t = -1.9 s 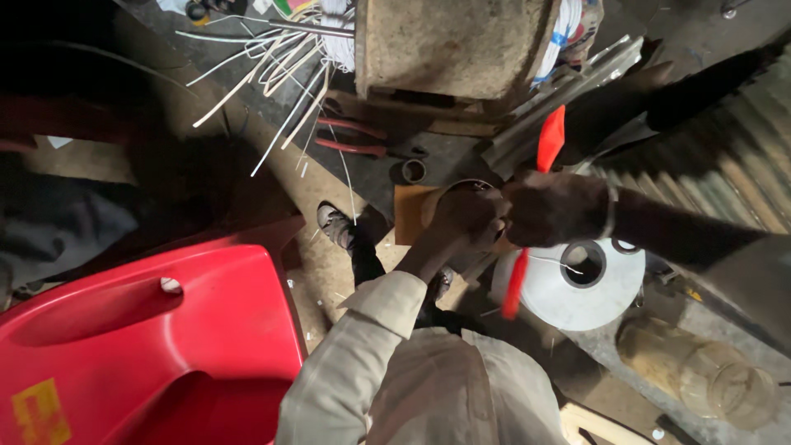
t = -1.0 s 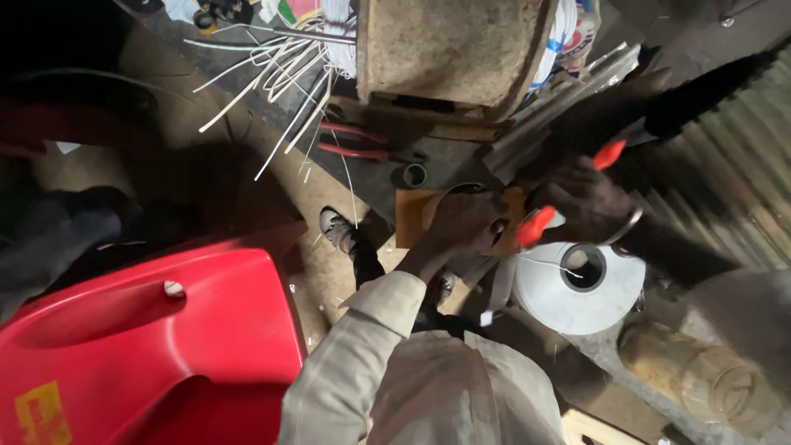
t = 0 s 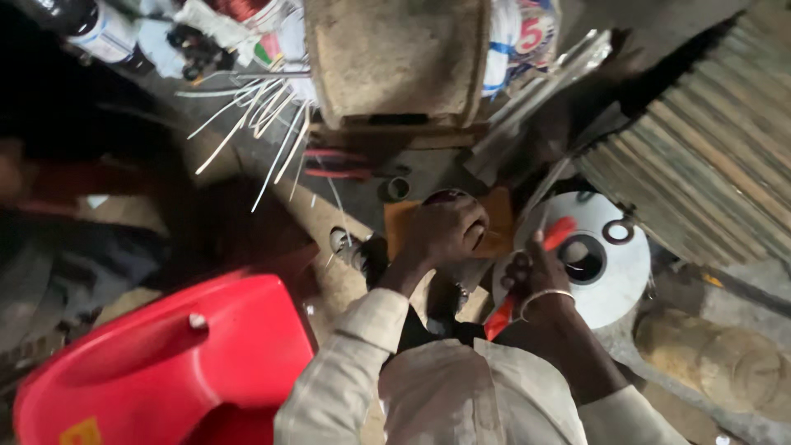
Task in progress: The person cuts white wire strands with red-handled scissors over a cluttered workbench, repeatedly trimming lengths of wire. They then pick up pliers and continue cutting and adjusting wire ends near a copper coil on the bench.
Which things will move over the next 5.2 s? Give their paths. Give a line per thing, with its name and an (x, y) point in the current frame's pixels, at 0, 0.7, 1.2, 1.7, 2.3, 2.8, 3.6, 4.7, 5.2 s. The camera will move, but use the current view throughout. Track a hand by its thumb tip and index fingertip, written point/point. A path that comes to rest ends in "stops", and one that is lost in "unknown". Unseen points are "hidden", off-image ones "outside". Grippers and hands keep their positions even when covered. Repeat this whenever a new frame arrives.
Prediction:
red-handled scissors: (534, 266) (541, 224) (576, 221) (543, 230) (505, 240) (534, 249) (542, 243) (532, 203) (555, 196)
right hand: (529, 233)/(523, 251) (505, 240)/(513, 231) (541, 237)/(554, 230) (500, 240)/(518, 219) (501, 245)/(490, 234) (513, 235)/(506, 236) (524, 238)/(533, 229) (515, 231)/(519, 215) (537, 236)/(541, 208)

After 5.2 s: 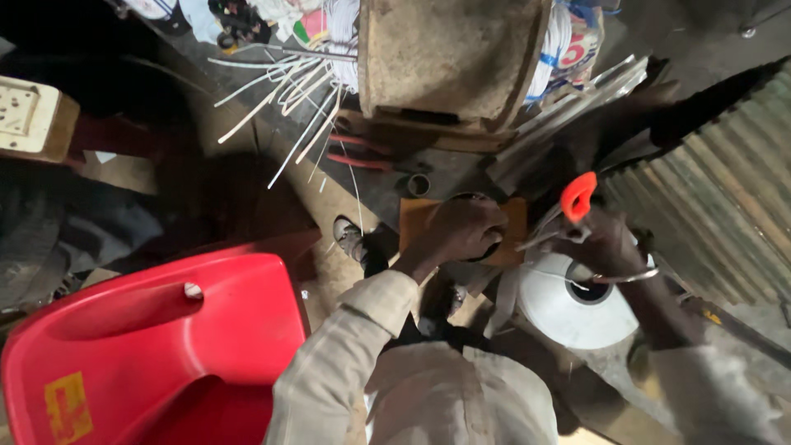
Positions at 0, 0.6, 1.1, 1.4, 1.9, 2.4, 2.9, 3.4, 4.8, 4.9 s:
red-handled scissors: (572, 215) (552, 209) (530, 207) (590, 228) (511, 259) (529, 250) (568, 236) (524, 283) (539, 250) (542, 249)
right hand: (548, 252)/(556, 226) (533, 249)/(528, 206) (517, 245)/(503, 212) (576, 256)/(576, 230) (513, 234)/(506, 247) (511, 243)/(514, 251) (539, 241)/(548, 234) (502, 275)/(512, 268) (492, 265)/(521, 245) (496, 270)/(526, 244)

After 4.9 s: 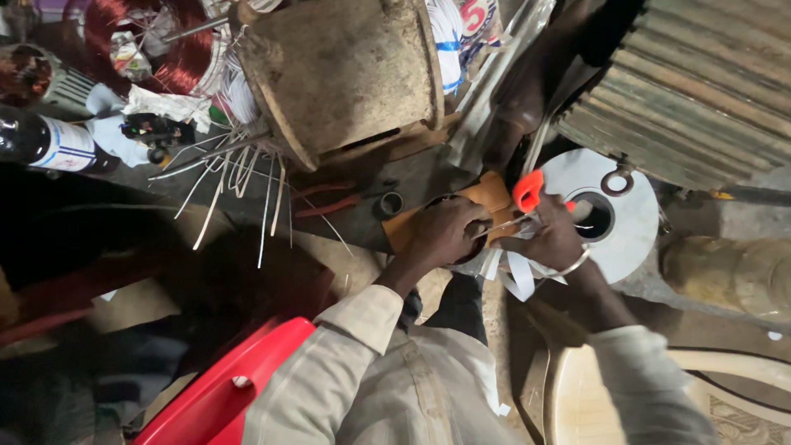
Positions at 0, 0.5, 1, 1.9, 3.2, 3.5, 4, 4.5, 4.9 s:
red-handled scissors: (529, 208) (533, 208) (535, 190) (531, 270) (528, 257) (523, 252) (509, 228) (514, 237) (521, 235)
right hand: (496, 246)/(512, 209) (525, 230)/(517, 211) (520, 235)/(516, 203) (529, 240)/(533, 261) (508, 254)/(518, 250) (500, 251)/(512, 247) (488, 224)/(496, 226) (505, 223)/(504, 239) (508, 224)/(510, 236)

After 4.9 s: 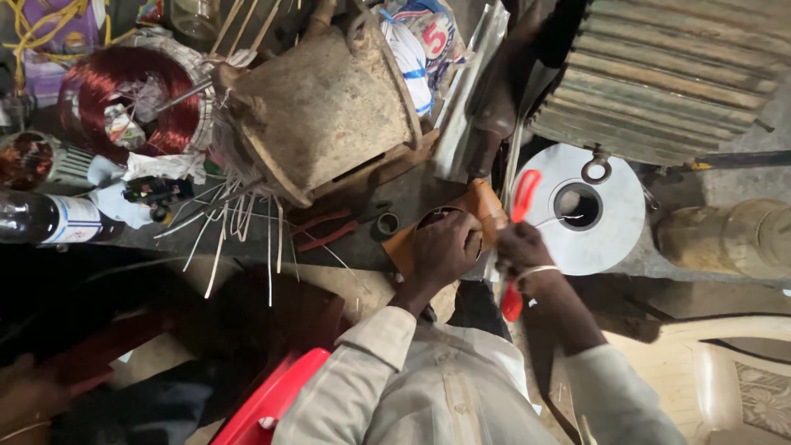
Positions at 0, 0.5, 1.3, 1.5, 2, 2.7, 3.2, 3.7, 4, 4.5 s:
red-handled scissors: (515, 232) (540, 241) (525, 229) (515, 228) (529, 212) (507, 206) (507, 218) (527, 207) (536, 199) (513, 190)
right hand: (501, 223)/(505, 234) (498, 249)/(520, 226) (495, 235)/(522, 213) (487, 230)/(518, 206) (498, 221)/(511, 196) (496, 230)/(499, 202) (496, 232)/(494, 223) (510, 225)/(512, 218) (508, 224)/(513, 213) (511, 235)/(513, 213)

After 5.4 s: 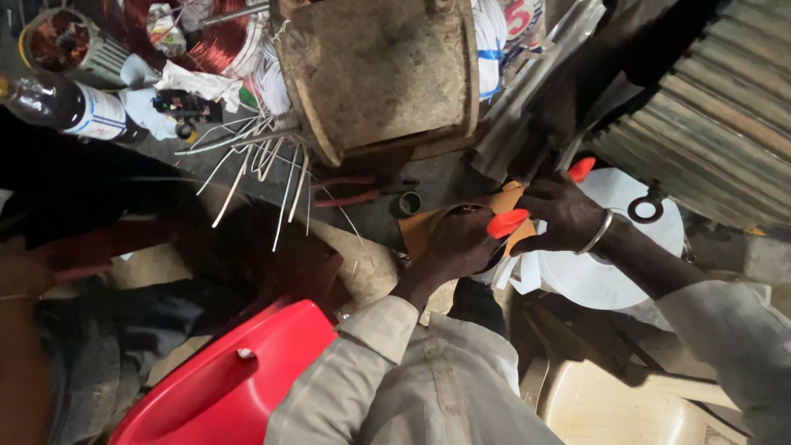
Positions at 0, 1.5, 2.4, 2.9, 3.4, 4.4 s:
red-handled scissors: (531, 205) (553, 269) (560, 275) (562, 276) (549, 274) (554, 264)
right hand: (518, 252)/(520, 214) (533, 267)/(535, 265) (544, 266)/(545, 265) (540, 270)/(545, 277) (534, 269)/(538, 277) (528, 267)/(550, 270)

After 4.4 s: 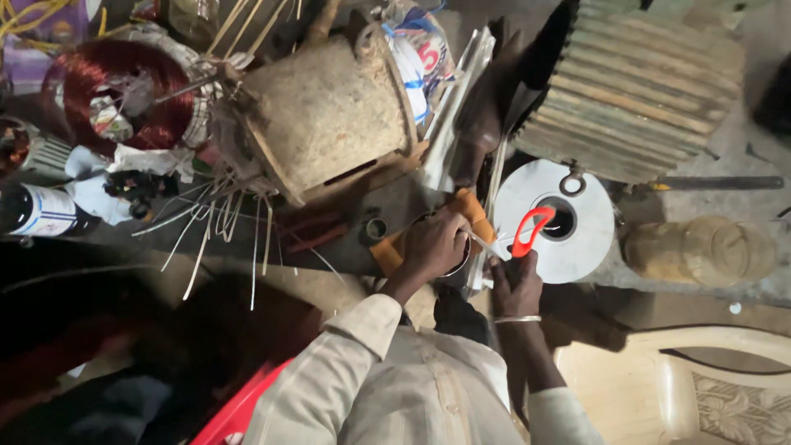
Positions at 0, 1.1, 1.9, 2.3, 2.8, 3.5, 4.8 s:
red-handled scissors: (515, 251) (475, 222) (504, 236) (509, 209) (534, 203) (497, 249) (505, 209)
right hand: (495, 259)/(514, 257) (467, 233)/(474, 232) (489, 218)/(492, 227) (485, 227)/(495, 219) (515, 237)/(522, 226) (485, 246)/(489, 242) (482, 234)/(493, 220)

